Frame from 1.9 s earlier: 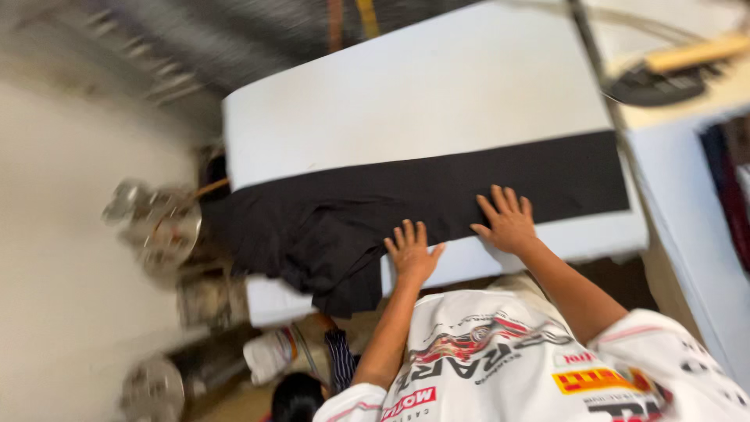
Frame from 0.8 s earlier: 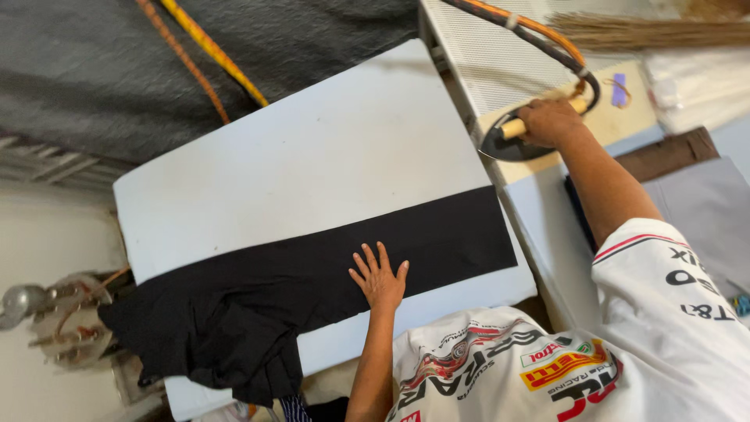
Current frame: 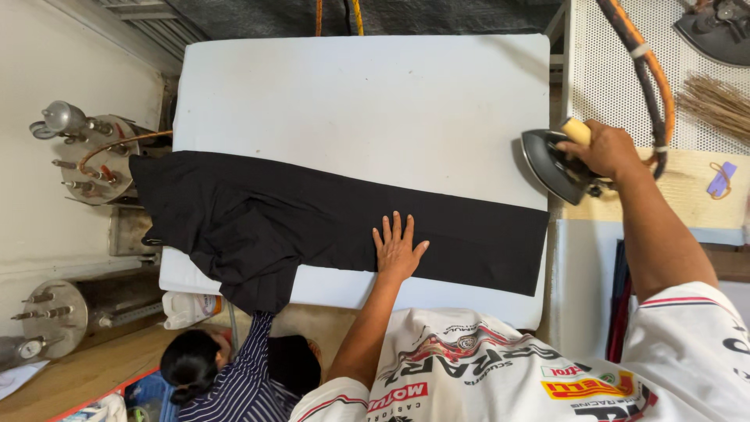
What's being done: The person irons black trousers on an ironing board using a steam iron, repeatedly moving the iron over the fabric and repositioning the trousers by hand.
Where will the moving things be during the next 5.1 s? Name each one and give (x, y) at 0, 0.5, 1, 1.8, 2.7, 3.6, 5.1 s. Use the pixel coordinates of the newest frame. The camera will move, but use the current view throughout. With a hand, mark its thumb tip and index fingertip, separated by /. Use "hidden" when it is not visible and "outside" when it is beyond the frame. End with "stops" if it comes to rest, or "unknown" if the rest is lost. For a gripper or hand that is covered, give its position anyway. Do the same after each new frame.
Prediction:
steam iron with wooden handle: (565, 162) (519, 136) (469, 199) (369, 332) (327, 377) (360, 369) (411, 270)
left hand: (427, 242)/(409, 216) (407, 269)/(371, 249) (394, 280)/(367, 258) (346, 365)/(312, 359) (304, 401)/(266, 405) (294, 367)/(260, 344) (342, 262)/(327, 229)
right hand: (557, 149)/(581, 139) (516, 125)/(540, 112) (460, 193)/(469, 171) (363, 317)/(363, 289) (336, 357)/(322, 341) (364, 368)/(360, 352) (414, 271)/(415, 256)

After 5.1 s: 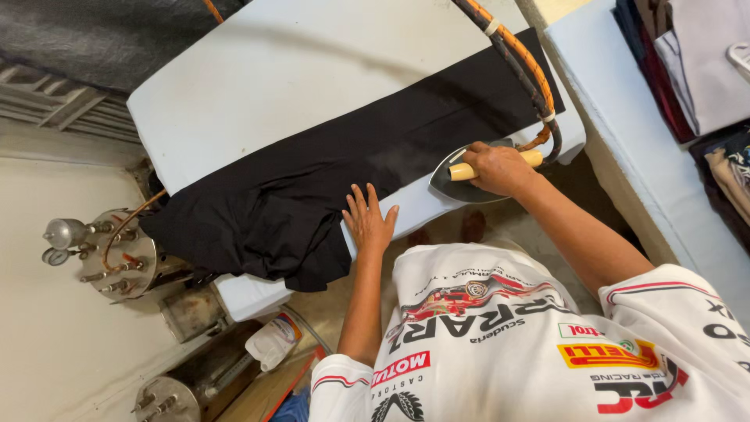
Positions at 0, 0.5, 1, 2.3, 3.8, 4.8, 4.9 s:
steam iron with wooden handle: (475, 175) (478, 176) (470, 185) (467, 168) (400, 238) (410, 245) (416, 244)
left hand: (398, 207)/(368, 185) (398, 208)/(369, 186) (398, 208)/(369, 187) (401, 215)/(365, 205) (405, 314)/(380, 334) (391, 315)/(370, 321) (389, 312)/(367, 316)
right hand: (474, 177)/(469, 162) (476, 183)/(469, 167) (465, 196)/(460, 184) (463, 178)/(452, 165) (389, 247)/(386, 228) (398, 254)/(390, 239) (407, 249)/(398, 237)

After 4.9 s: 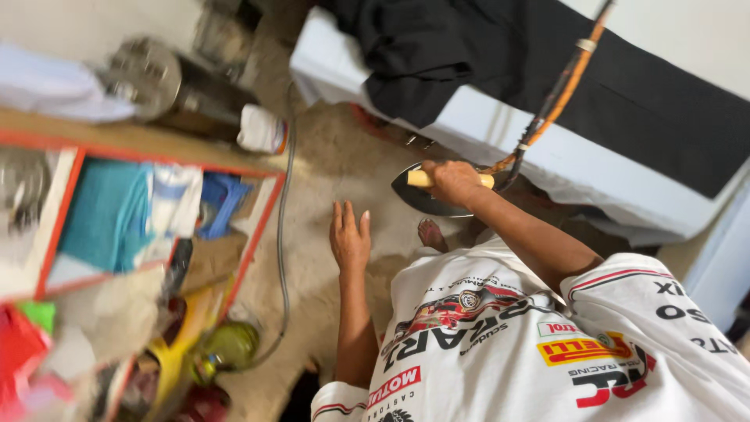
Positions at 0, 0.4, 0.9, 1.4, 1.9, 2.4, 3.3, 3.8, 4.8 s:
steam iron with wooden handle: (438, 189) (510, 198) (678, 158) (715, 82) (697, 82) (649, 145) (709, 204) (622, 148) (524, 52)
left hand: (367, 214)/(346, 201) (426, 184)/(409, 156) (520, 159)/(511, 129) (528, 161)/(516, 131) (525, 160)/(511, 132) (502, 107)/(490, 80) (493, 144)/(488, 118) (470, 146)/(475, 125) (390, 37)/(359, 18)
right hand: (429, 186)/(431, 172) (505, 200)/(510, 177) (682, 145)/(704, 139) (719, 63)/(744, 57) (698, 62)/(726, 52) (647, 131)/(664, 121) (732, 196)/outside (621, 137)/(639, 131) (513, 39)/(531, 32)

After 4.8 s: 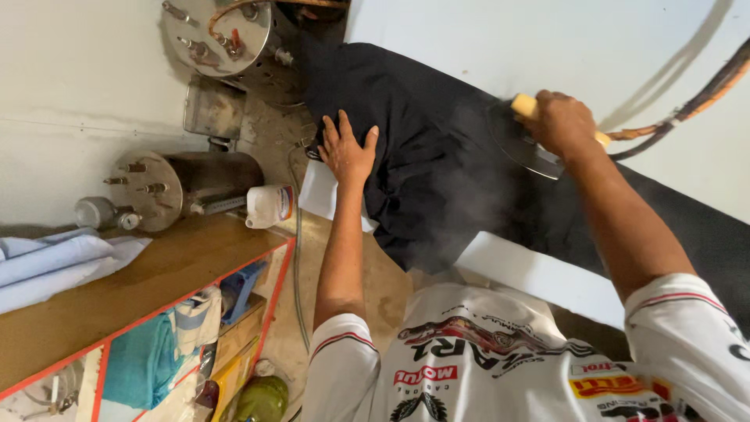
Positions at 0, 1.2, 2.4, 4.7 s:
steam iron with wooden handle: (534, 135) (660, 222) (604, 237) hidden
black trousers: (480, 170) (473, 174) (446, 159) (413, 154)
left hand: (377, 131)/(340, 112) (380, 233)/(355, 215) (342, 166)/(339, 159) (284, 185)/(270, 183)
right hand: (520, 121)/(542, 109) (661, 199)/(684, 202) (594, 226)/(623, 224) (646, 130)/(670, 112)

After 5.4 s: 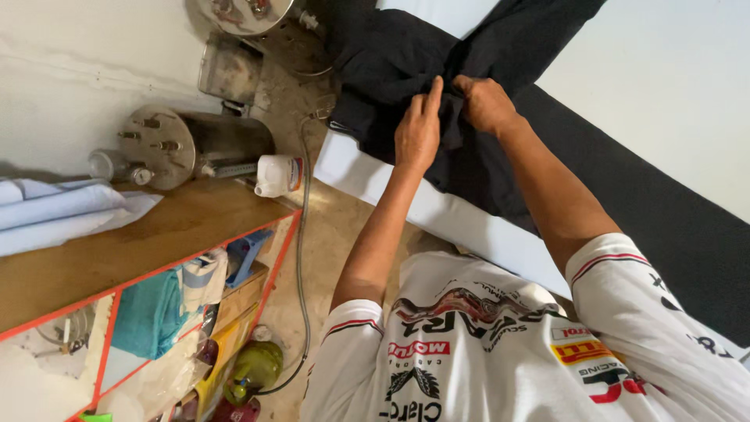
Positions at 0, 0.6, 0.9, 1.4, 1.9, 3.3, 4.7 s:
black trousers: (533, 147) (534, 127) (530, 152) (533, 157) (537, 160) (520, 161) (534, 164)
left hand: (431, 111)/(438, 77) (411, 179)/(417, 145) (401, 153)/(410, 140) (359, 136)/(354, 130) (379, 135)/(359, 126) (428, 173)/(423, 181) (512, 217)/(499, 217)
right hand: (466, 106)/(453, 86) (495, 154)/(499, 131) (474, 206)/(467, 184) (466, 204)/(459, 186) (474, 205)/(453, 186) (707, 285)/(724, 293) outside

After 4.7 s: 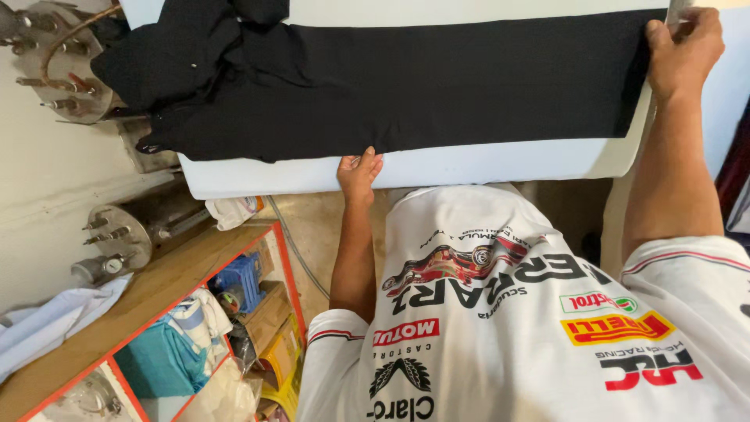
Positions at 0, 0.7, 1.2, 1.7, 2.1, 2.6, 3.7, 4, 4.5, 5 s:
steam iron with wooden handle: hidden hidden hidden (571, 9) (413, 133) (378, 133) (366, 121) stops
black trousers: (363, 88) (348, 90) (348, 90) (348, 90) (348, 90) (371, 67) (349, 65) (344, 66) (362, 66) (359, 67)
left hand: (371, 149)/(364, 154) (423, 147)/(397, 112) (439, 171)/(426, 134) (409, 164)/(385, 131) (370, 175)/(343, 149) (236, 147)/(240, 153) (227, 118)/(213, 116) (228, 138)/(221, 141) (257, 140)/(261, 145) (258, 144)/(259, 147)
right hand: (658, 41)/(672, 31) (581, 99)/(633, 57) unknown

